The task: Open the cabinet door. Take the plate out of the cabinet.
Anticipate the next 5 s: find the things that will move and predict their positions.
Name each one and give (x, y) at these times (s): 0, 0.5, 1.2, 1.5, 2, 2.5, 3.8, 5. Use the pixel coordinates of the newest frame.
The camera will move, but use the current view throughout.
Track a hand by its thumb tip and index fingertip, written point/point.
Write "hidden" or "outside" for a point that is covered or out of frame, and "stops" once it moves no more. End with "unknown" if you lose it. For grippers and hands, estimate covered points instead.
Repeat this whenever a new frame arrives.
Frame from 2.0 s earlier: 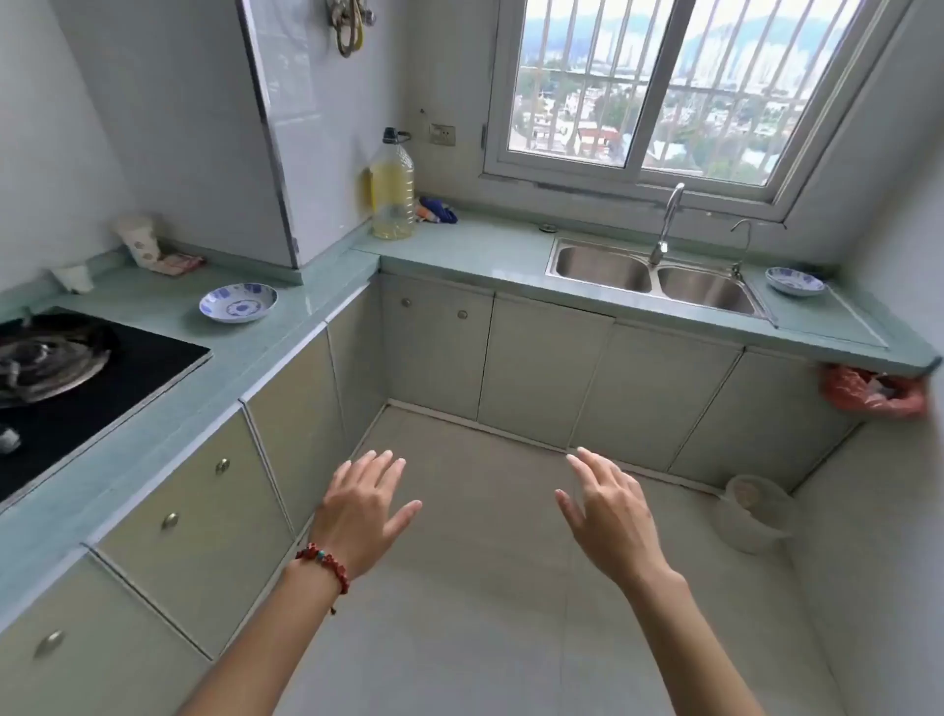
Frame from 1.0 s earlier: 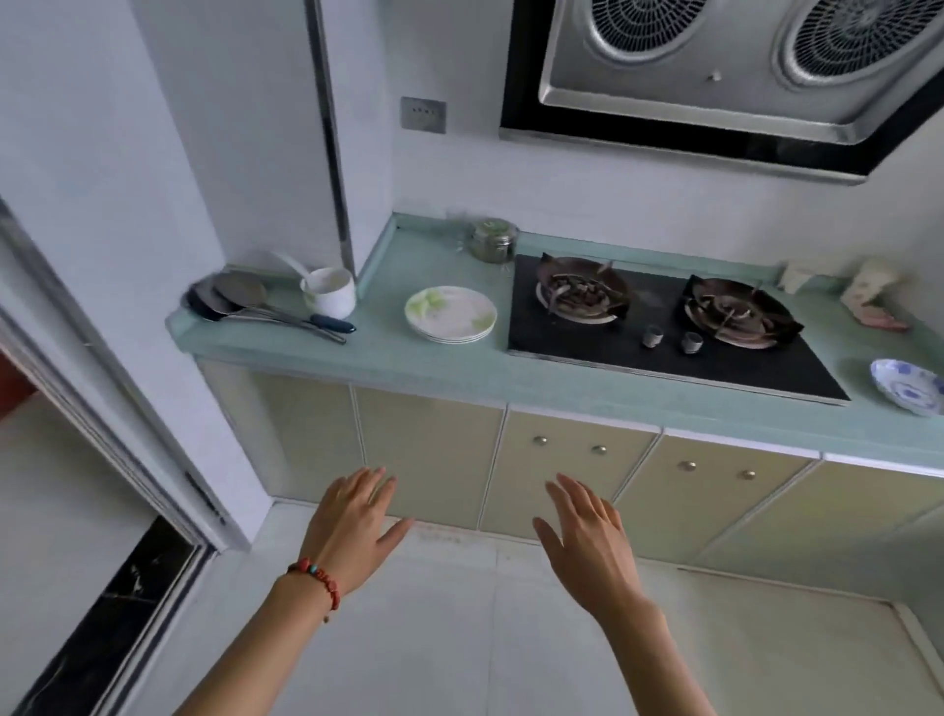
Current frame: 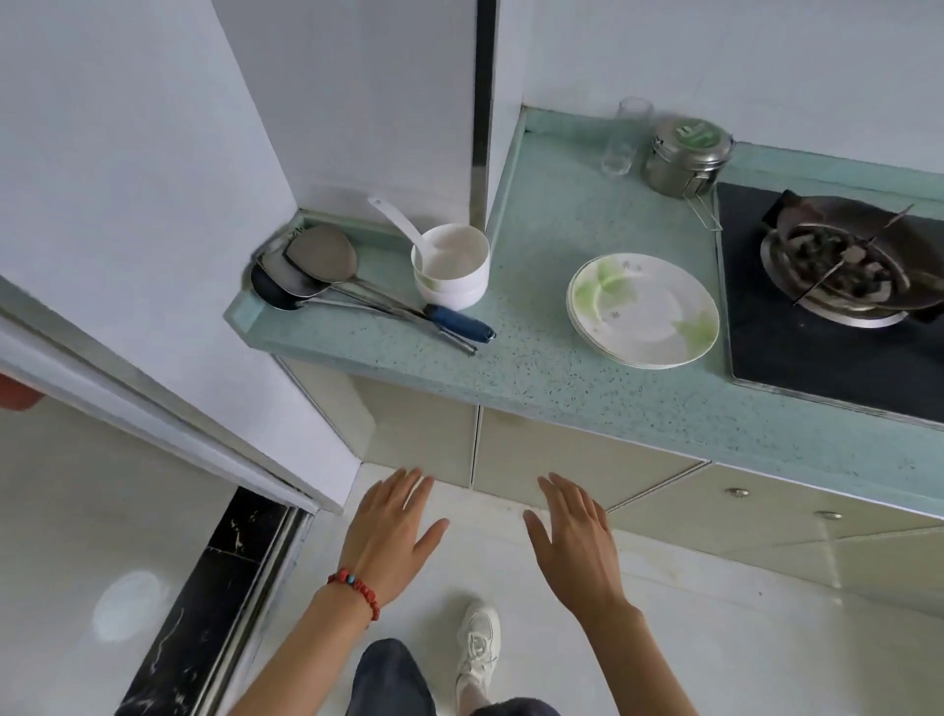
pale green cabinet door: (407, 428) (407, 428) (376, 433) (354, 443) (339, 436) (322, 445) (303, 470) (303, 470)
pale green cabinet door: (572, 462) (572, 462) (590, 475) (596, 486) (604, 510) (616, 536) (683, 602) (683, 602)
left hand: (451, 512)/(428, 475) (455, 408)/(464, 399) (460, 435)/(458, 432) (442, 464)/(442, 463) (409, 501)/(408, 499) (349, 544)/(348, 544) (379, 634)/(375, 600) (470, 487)/(469, 467)
right hand: (529, 509)/(540, 476) (501, 425)/(501, 412) (487, 446)/(495, 446) (486, 463)/(492, 470) (499, 538)/(506, 548) (540, 618)/(542, 627) (557, 701)/(589, 677) (528, 506)/(539, 496)

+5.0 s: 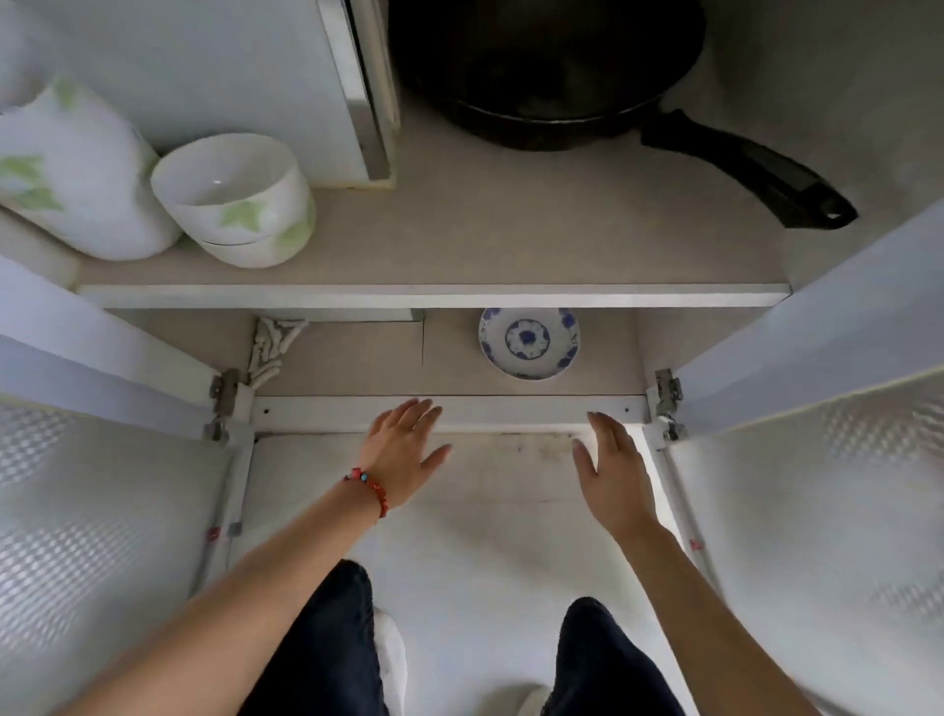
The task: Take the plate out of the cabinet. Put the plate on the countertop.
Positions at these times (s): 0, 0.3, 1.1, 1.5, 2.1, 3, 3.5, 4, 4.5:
blue and white floral plate: (528, 340) (528, 340) (524, 342) (521, 370) (551, 457) hidden hidden hidden hidden
left hand: (449, 438)/(438, 397) (456, 373)/(444, 345) (485, 340)/(492, 334) (478, 369)/(484, 352) (471, 459)/(490, 429) unknown
right hand: (576, 443)/(590, 417) (570, 377)/(584, 360) (571, 347)/(565, 348) (575, 379)/(565, 369) (621, 477)/(610, 458) unknown

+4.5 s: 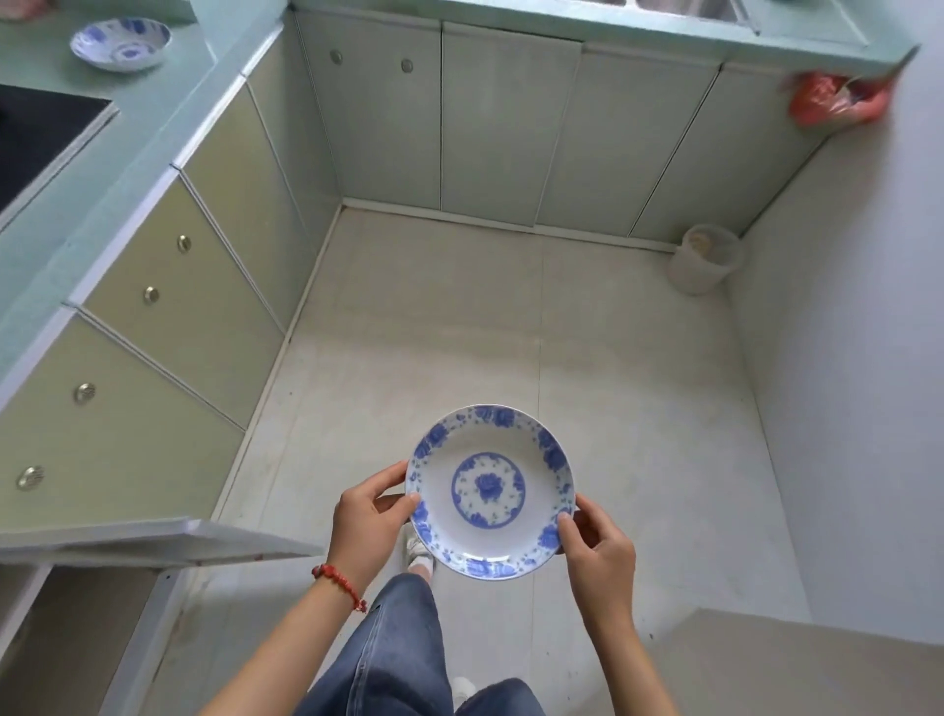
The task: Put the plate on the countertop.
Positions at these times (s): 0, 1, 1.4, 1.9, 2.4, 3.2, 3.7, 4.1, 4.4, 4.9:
blue and white floral plate: (490, 490) (553, 149) (546, 83) (528, 31) outside outside outside outside outside outside
left hand: (413, 497)/(412, 461) (503, 156)/(502, 137) (503, 90)/(506, 67) (488, 39)/(488, 26) (439, 18)/outside outside outside outside outside outside
right hand: (560, 517)/(557, 493) (599, 160)/(597, 145) (585, 93)/(584, 80) (564, 36)/(562, 20) (500, 2)/outside outside outside outside outside outside

